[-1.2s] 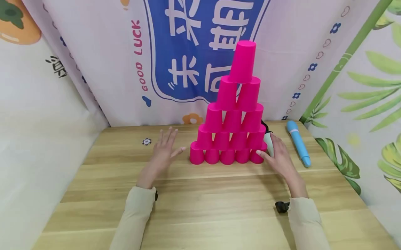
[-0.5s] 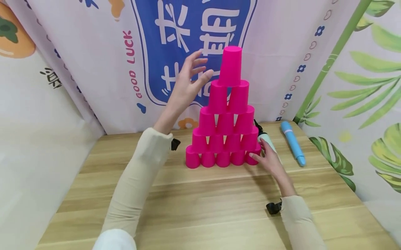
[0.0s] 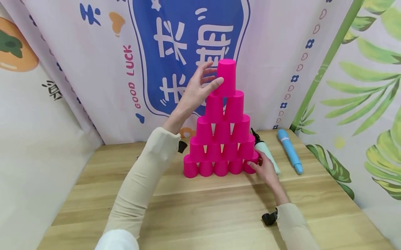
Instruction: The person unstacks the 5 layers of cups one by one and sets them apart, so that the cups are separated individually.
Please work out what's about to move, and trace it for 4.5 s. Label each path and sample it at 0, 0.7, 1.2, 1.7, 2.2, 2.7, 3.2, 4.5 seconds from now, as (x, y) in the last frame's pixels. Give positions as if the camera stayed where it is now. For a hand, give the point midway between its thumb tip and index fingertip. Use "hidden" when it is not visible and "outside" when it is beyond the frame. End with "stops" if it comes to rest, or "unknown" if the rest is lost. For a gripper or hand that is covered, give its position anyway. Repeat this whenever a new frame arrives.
pink plastic cup: (226, 78) (225, 79) (225, 79) (211, 72) (171, 86) (159, 121) (161, 149) (158, 150)
left hand: (211, 72) (218, 73) (218, 72) (204, 67) (164, 80) (152, 117) (154, 145) (151, 146)

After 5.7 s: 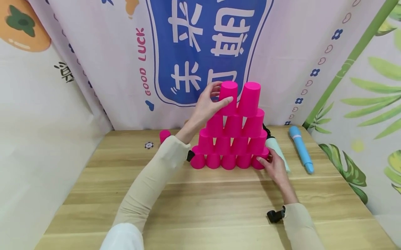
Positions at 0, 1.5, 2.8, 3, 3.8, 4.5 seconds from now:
pink plastic cup: (228, 98) (180, 96) (152, 148) (154, 149) stops
left hand: (221, 92) (172, 92) (144, 145) (145, 145) (149, 125) (237, 92)

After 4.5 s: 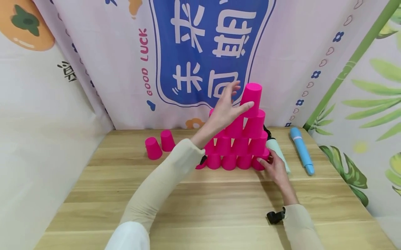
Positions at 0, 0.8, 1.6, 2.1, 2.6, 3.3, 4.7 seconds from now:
pink plastic cup: (251, 99) (246, 100) (214, 92) (183, 99) (165, 112) (139, 128) (137, 145)
left hand: (239, 93) (243, 94) (209, 89) (176, 94) (159, 107) (132, 124) (130, 141)

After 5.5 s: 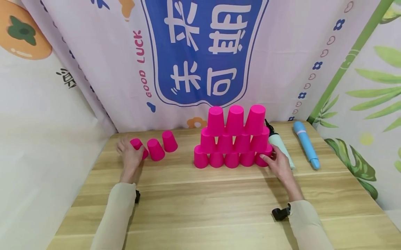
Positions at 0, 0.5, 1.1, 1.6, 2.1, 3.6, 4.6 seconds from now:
pink plastic cup: (216, 121) (216, 121) (215, 120) (214, 119) (200, 117) (161, 147) (166, 155)
left hand: (131, 140) (180, 110) (212, 114) (210, 114) (195, 112) (156, 143) (160, 150)

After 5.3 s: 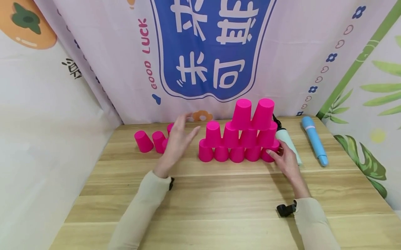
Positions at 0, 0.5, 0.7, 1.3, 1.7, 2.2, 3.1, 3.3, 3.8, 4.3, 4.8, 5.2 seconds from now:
pink plastic cup: (241, 114) (241, 114) (242, 114) (239, 113) (226, 112) (208, 112) (179, 121) (174, 122) (156, 128) (146, 134) (141, 138) (142, 143)
left hand: (191, 121) (233, 107) (237, 108) (235, 108) (222, 109) (203, 108) (173, 115) (168, 116) (150, 121) (141, 128) (135, 134) (134, 139)

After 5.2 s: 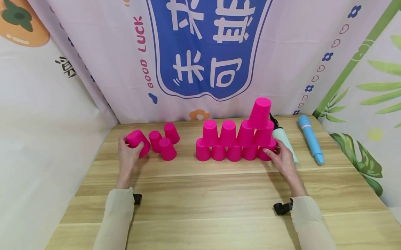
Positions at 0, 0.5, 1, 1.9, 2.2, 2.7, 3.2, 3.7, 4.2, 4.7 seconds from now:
pink plastic cup: (138, 143) (140, 150) (142, 150) (148, 151) stops
pink plastic cup: (259, 113) (259, 113) (259, 113) (259, 113) (259, 113) (257, 109) (229, 122) (191, 127) (159, 131) (136, 136)
left hand: (130, 139) (133, 145) (133, 146) (228, 110) (252, 106) (253, 107) (225, 119) (187, 124) (155, 129) (131, 132)

